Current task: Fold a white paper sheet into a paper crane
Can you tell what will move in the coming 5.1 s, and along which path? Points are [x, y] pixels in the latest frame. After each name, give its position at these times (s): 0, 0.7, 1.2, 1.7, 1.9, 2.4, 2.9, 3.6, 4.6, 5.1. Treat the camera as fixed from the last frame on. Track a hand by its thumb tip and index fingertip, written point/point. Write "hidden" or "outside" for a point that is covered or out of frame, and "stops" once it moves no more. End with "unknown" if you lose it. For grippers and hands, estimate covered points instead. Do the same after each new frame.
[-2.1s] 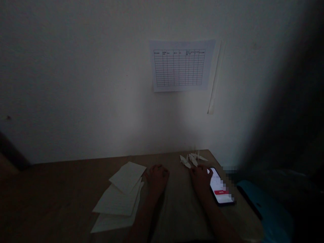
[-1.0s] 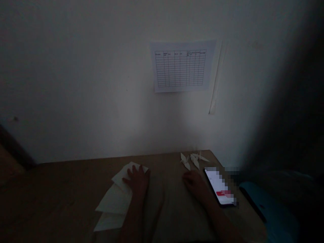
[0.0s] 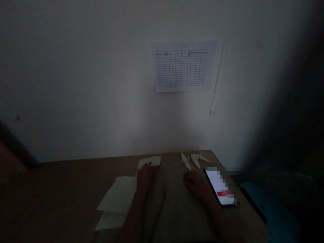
small square white paper sheet: [148, 177] [176, 180] [176, 183] [176, 184] [176, 184] [177, 185] [176, 183] stops
right hand: [186, 180]/[183, 180] [187, 180]/[182, 177] [188, 183]/[181, 182] [184, 186]/[176, 177] [184, 185]/[176, 177] [184, 189]/[179, 182] [182, 200]/[179, 189] [186, 179]/[184, 179] [184, 188]/[181, 182] [184, 188]/[179, 181]

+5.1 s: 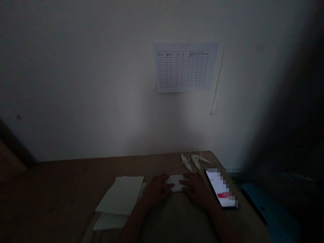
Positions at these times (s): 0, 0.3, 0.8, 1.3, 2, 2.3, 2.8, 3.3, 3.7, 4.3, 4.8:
left hand: [171, 192]/[173, 186] [170, 192]/[172, 186] [169, 189]/[172, 182] [168, 188]/[171, 180] [167, 186]/[169, 179] [168, 187]/[170, 180] [167, 184]/[169, 179] [167, 183]/[169, 178] [168, 187]/[170, 181] stops
right hand: [184, 189]/[179, 182] [184, 188]/[180, 180] [190, 186]/[184, 179] [184, 187]/[180, 182] [183, 183]/[177, 179] [182, 183]/[177, 177] [183, 183]/[179, 177] [183, 183]/[178, 179] [182, 185]/[179, 181] stops

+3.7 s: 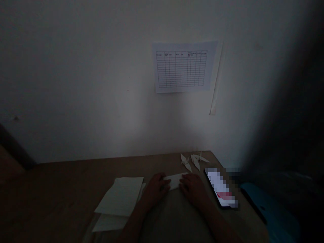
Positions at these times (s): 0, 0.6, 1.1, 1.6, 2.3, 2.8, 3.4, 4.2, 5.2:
small square white paper sheet: [175, 181] [174, 182] [173, 182] [174, 182] [175, 182] [175, 181] [176, 182] [178, 182] [174, 188]
left hand: [168, 187]/[170, 181] [168, 188]/[170, 182] [168, 188]/[170, 181] [168, 188]/[171, 181] [171, 186]/[170, 180] [173, 188]/[170, 180] [164, 193]/[166, 181] [163, 192]/[169, 182] [171, 196]/[174, 185]
right hand: [182, 185]/[179, 182] [181, 187]/[177, 180] [181, 187]/[177, 180] [181, 187]/[178, 180] [182, 185]/[177, 180] [180, 188]/[178, 180] [190, 186]/[182, 179] [196, 187]/[185, 180] [185, 184]/[183, 177]

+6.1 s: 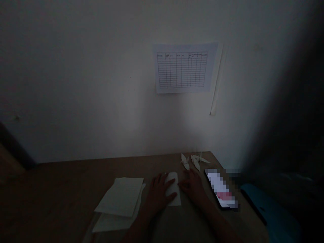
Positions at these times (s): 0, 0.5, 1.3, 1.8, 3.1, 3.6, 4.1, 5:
right hand: [182, 185]/[181, 185] [180, 174]/[178, 174] [180, 178]/[178, 177] [181, 192]/[179, 190] [181, 191]/[181, 191] [180, 174]/[178, 174] [180, 176]/[179, 176] [180, 196]/[179, 196]

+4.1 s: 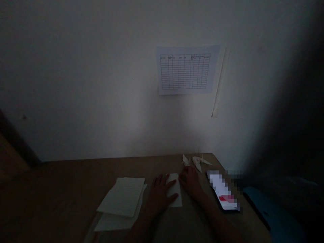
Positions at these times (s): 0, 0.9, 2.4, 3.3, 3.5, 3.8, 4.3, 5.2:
small square white paper sheet: [175, 190] [175, 190] [177, 184] [177, 187] [175, 186] [175, 185] [177, 183] [178, 186]
left hand: [177, 197]/[175, 181] [176, 196]/[175, 181] [170, 190]/[172, 179] [170, 196]/[170, 186] [170, 195]/[170, 184] [170, 192]/[170, 186] [172, 194]/[171, 188] [168, 185]/[171, 185]
right hand: [181, 178]/[180, 177] [182, 198]/[180, 197] [190, 195]/[182, 190] [192, 189]/[181, 185] [186, 194]/[180, 185] [185, 193]/[181, 186] [187, 188]/[184, 190] [191, 188]/[187, 180]

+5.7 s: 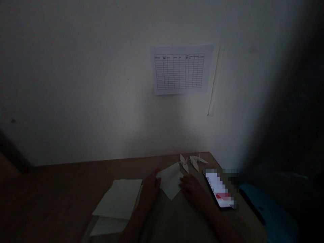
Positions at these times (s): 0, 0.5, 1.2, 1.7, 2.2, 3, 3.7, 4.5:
left hand: [159, 179]/[161, 169] [163, 187]/[167, 179] [172, 199]/[171, 185] [170, 195]/[169, 188] [166, 186]/[166, 174] [167, 186]/[169, 187] [166, 185]/[168, 187] [165, 184]/[167, 187]
right hand: [184, 190]/[178, 187] [183, 191]/[179, 185] [181, 198]/[176, 191] [185, 187]/[181, 188] [187, 183]/[183, 176] [183, 190]/[178, 184] [183, 189]/[179, 179] [184, 188]/[179, 180]

